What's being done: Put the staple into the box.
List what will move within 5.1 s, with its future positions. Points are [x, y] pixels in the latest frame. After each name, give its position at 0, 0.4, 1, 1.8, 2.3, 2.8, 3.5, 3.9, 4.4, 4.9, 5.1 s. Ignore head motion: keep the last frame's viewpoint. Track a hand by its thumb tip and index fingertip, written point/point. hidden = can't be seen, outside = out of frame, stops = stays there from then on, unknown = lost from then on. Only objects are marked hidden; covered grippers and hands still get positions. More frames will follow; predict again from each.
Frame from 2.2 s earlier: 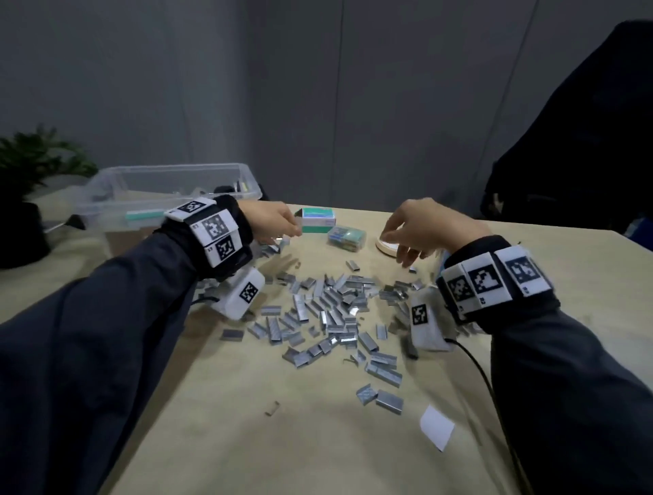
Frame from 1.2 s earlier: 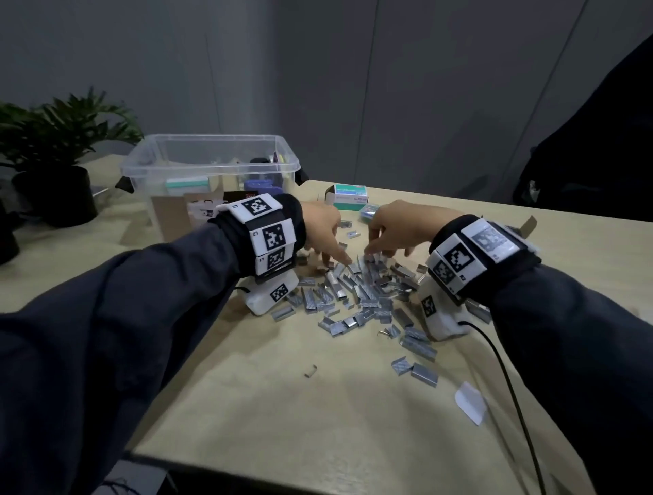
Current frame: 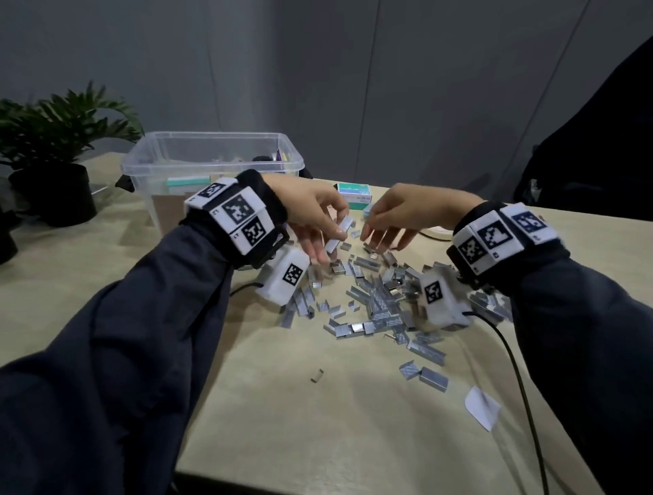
silver staple strip: [339, 234] [405, 197] [513, 212] hidden hidden hidden hidden hidden hidden hidden hidden
silver staple strip: hidden hidden hidden hidden hidden hidden hidden [351, 243] [317, 187] [284, 171] [285, 163]
left hand: [346, 237]/[338, 229] [400, 206]/[398, 206] [492, 194]/[483, 202] [494, 228]/[494, 223] [490, 229]/[495, 225] [376, 214]/[362, 210] [330, 247]/[332, 243] [336, 240]/[331, 240] [298, 192]/[297, 190] [268, 171]/[266, 168] [270, 166]/[265, 162]
right hand: [370, 223]/[367, 236] [419, 197]/[420, 190] [524, 207]/[532, 207] [494, 232]/[512, 223] [507, 233]/[522, 218] [467, 206]/[481, 198] [376, 260]/[381, 254] [373, 274]/[389, 266] [376, 221]/[384, 221] [335, 228]/[334, 232] [311, 228]/[297, 223]

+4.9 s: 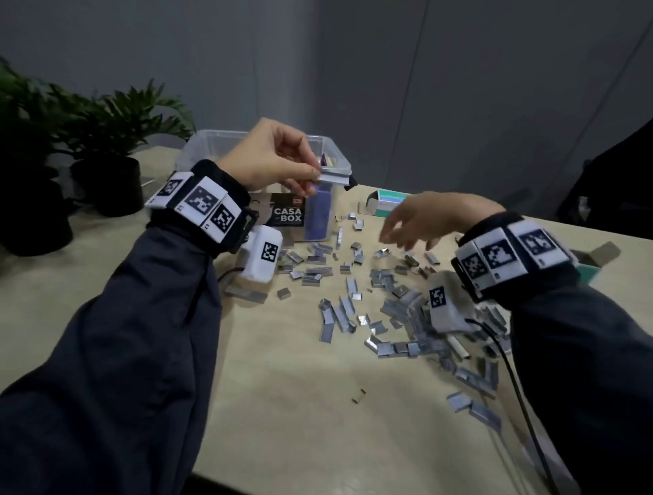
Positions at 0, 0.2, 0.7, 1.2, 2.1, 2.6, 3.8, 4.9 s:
silver staple strip: [334, 177] [335, 169] [342, 166] [364, 189] [417, 184] [499, 182] hidden hidden
silver staple strip: hidden hidden [355, 219] [386, 183] [419, 185] [502, 183] hidden hidden
left hand: [317, 176]/[315, 173] [319, 171]/[315, 167] [328, 166]/[327, 165] [354, 186]/[356, 180] [404, 185]/[397, 182] [489, 185]/[489, 186] [564, 228]/[550, 241] [516, 360]/[483, 332]
right hand: [378, 239]/[376, 242] [352, 236]/[336, 229] [357, 221]/[365, 219] [389, 187]/[384, 177] [434, 174]/[429, 162] [508, 189]/[512, 182] [596, 250]/[602, 240] [551, 319]/[553, 313]

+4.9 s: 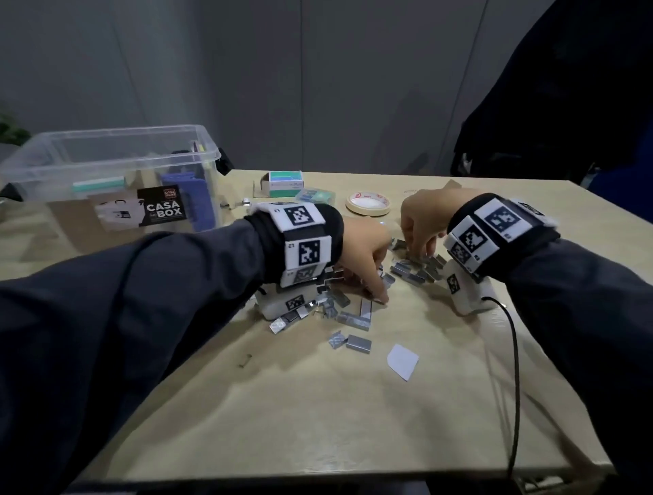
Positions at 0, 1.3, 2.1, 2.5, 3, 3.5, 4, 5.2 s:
short silver staple strip: hidden [308, 188] [299, 172] [291, 196] [280, 226] [289, 208] [304, 160] hidden
left hand: [388, 295]/[363, 279] [299, 181]/[310, 181] [292, 174]/[294, 174] [280, 179]/[278, 170] [288, 219]/[286, 184] [280, 204]/[292, 173] [301, 167]/[292, 149] [420, 167]/[420, 195]
right hand: [417, 255]/[420, 250] [326, 163]/[322, 159] [303, 169]/[310, 169] [286, 173]/[291, 178] [317, 252]/[302, 244] [320, 230]/[320, 223] [319, 164]/[316, 170] [428, 202]/[442, 199]

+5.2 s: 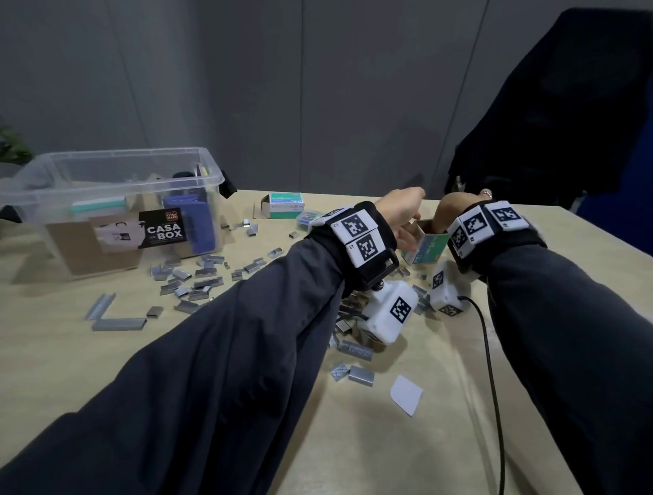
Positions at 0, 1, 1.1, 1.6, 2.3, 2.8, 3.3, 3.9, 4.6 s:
silver staple strip: hidden hidden hidden hidden [278, 230] [283, 228] [292, 220] [298, 216] [282, 203]
left hand: [420, 195]/[420, 222] [182, 254]/[184, 254] [175, 275]/[179, 263] [223, 279]/[216, 266] [225, 247]/[235, 241] [240, 307]/[254, 293] [217, 279]/[217, 263] [242, 284]/[221, 278] [267, 220]/[268, 220]
right hand: [427, 228]/[440, 225] [277, 279]/[297, 269] [282, 293]/[296, 277] [298, 290]/[296, 273] [276, 239]/[284, 226] [284, 231]/[294, 223] [296, 222]/[307, 216] [307, 215]/[311, 211] [297, 195]/[296, 196]

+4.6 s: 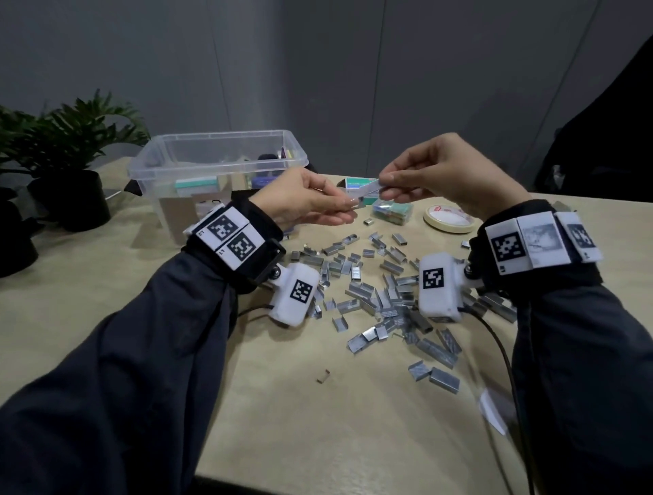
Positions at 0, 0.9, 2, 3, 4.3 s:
silver staple strip: [367, 189] [451, 156] hidden hidden hidden
left hand: [352, 205]/[351, 206] [440, 163]/[430, 159] [474, 222]/[498, 220] [390, 244]/[392, 241] [268, 139]/[256, 135]
right hand: [386, 180]/[383, 182] [475, 154]/[476, 151] [525, 220]/[542, 219] [442, 249]/[441, 242] [369, 246]/[379, 247]

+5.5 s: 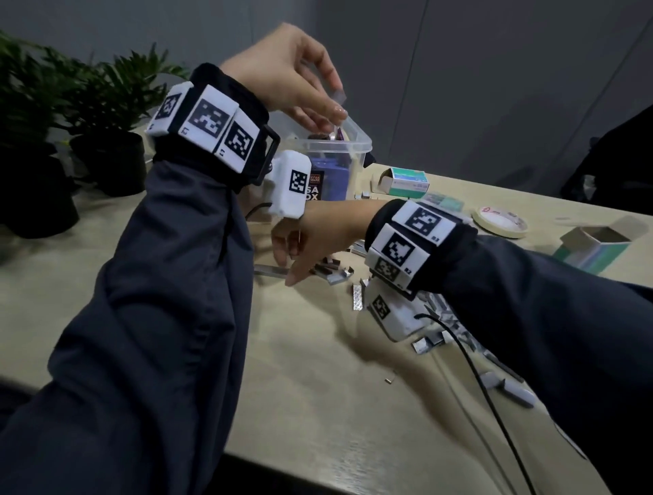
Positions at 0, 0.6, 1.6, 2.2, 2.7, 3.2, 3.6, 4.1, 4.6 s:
short silver staple strip: [338, 100] [324, 88] [310, 102] [382, 147] [434, 180] [439, 176] [453, 174] [454, 162] [496, 128]
long silver staple strip: [270, 270] [372, 267] [361, 317] [378, 276] [446, 201] [452, 182] [472, 151] [465, 162] [510, 126]
left hand: [346, 117]/[337, 97] [328, 97]/[321, 82] [311, 105]/[311, 102] [361, 156]/[358, 154] [441, 173]/[413, 197] [444, 173]/[436, 183] [440, 176]/[437, 183] [442, 157]/[446, 164] [501, 134]/[489, 141]
right hand: [287, 282]/[285, 263] [388, 262]/[379, 255] [370, 327]/[367, 307] [389, 276]/[393, 270] [440, 207]/[449, 208] [440, 191]/[451, 188] [474, 168]/[466, 172] [474, 169]/[460, 168] [525, 126]/[517, 130]

